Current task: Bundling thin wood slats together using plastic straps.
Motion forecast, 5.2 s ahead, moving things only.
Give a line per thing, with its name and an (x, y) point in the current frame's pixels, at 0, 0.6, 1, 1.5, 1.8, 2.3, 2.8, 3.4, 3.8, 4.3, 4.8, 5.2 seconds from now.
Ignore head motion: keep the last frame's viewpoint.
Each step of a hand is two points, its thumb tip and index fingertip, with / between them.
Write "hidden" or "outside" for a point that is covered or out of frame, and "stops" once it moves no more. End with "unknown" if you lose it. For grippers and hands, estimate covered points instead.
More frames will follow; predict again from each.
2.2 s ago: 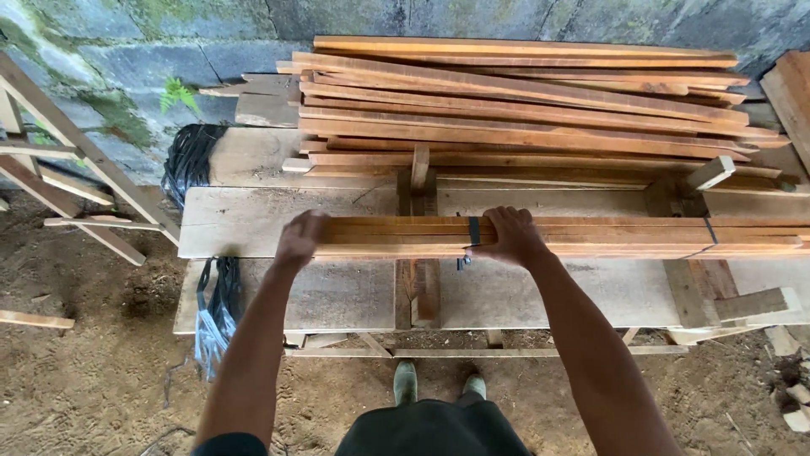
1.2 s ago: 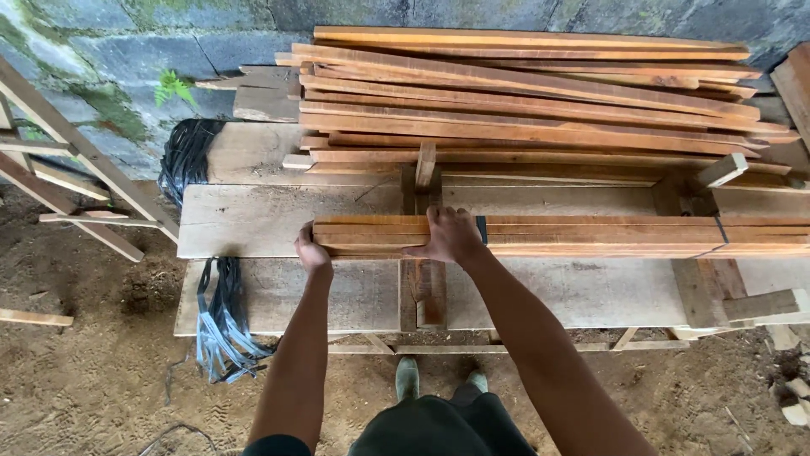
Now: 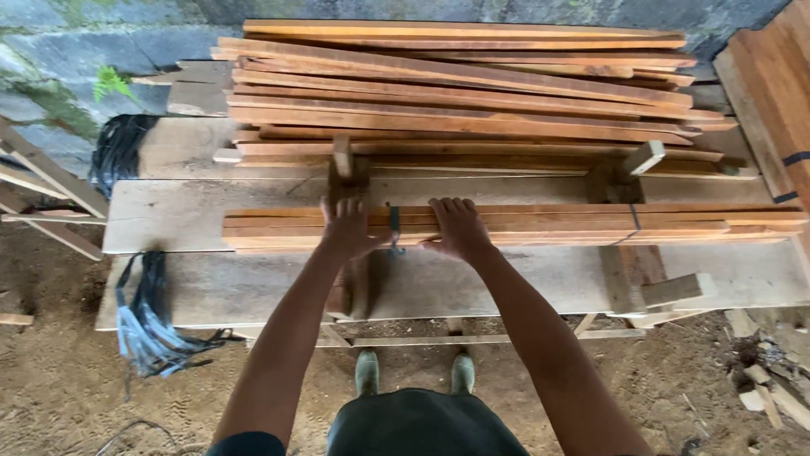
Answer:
strapped bundle of wood slats: (513, 224) (502, 225) (504, 223) (502, 224) (506, 228) (510, 241) (507, 215) (510, 214) (512, 218) (507, 220) (504, 220) (501, 224)
left hand: (392, 236)/(366, 203) (445, 250)/(430, 209) (445, 249)/(433, 209) (443, 249)/(429, 210) (444, 251)/(431, 213) (449, 264)/(433, 223) (437, 219)/(423, 191) (494, 227)/(494, 195) (427, 250)/(445, 201) (417, 244)/(428, 198) (411, 238)/(430, 198) (410, 249)/(427, 204)
right hand: (425, 246)/(430, 204) (558, 244)/(562, 202) (563, 246)/(572, 208) (563, 244)/(571, 205) (566, 250)/(576, 212) (568, 256)/(574, 218) (558, 218)/(572, 187) (504, 227)/(506, 196) (566, 247)/(567, 192) (576, 237)/(580, 200) (578, 239)/(578, 201) (581, 244)/(579, 205)

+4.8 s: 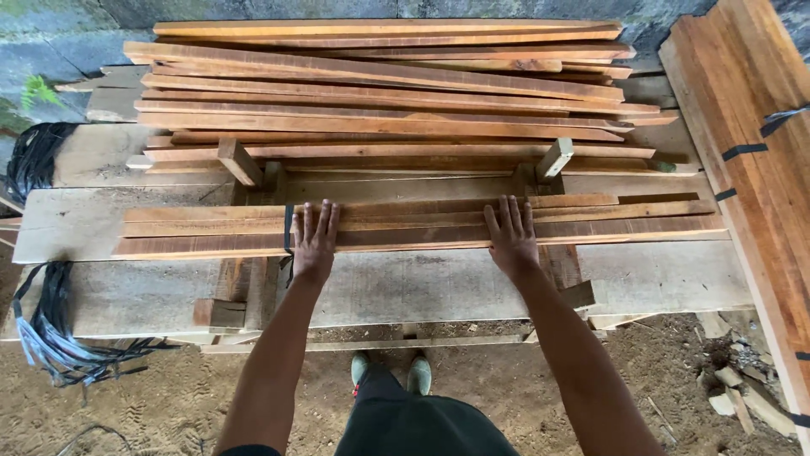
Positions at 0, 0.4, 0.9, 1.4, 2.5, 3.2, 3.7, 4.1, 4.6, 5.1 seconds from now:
strapped bundle of wood slats: (415, 225) (413, 230) (413, 221) (407, 214) (407, 214) (405, 213) (408, 212) (405, 211) (404, 230) (409, 237)
left hand: (325, 245)/(336, 204) (324, 256)/(335, 210) (328, 237)/(326, 205) (392, 235)/(372, 185) (363, 232)/(337, 203) (364, 232)/(343, 196) (366, 228)/(347, 194) (363, 229)/(338, 201) (361, 247)/(335, 217) (369, 245)/(341, 221)
right hand: (496, 244)/(488, 207) (498, 250)/(489, 210) (500, 231)/(498, 204) (436, 236)/(448, 181) (448, 232)/(468, 199) (448, 229)/(466, 195) (449, 229)/(469, 195) (446, 227)/(467, 195) (449, 245)/(471, 211) (450, 243)/(469, 215)

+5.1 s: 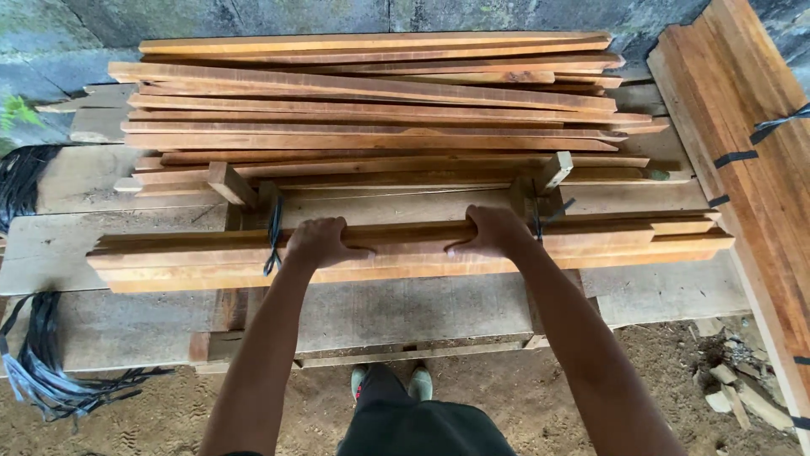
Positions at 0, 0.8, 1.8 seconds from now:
strapped bundle of wood slats: (410, 250) (413, 224) (412, 232)
left hand: (370, 260)/(340, 235) (359, 221)/(341, 199) (352, 220)/(340, 203)
right hand: (452, 255)/(470, 226) (449, 219)/(467, 196) (451, 226)/(469, 204)

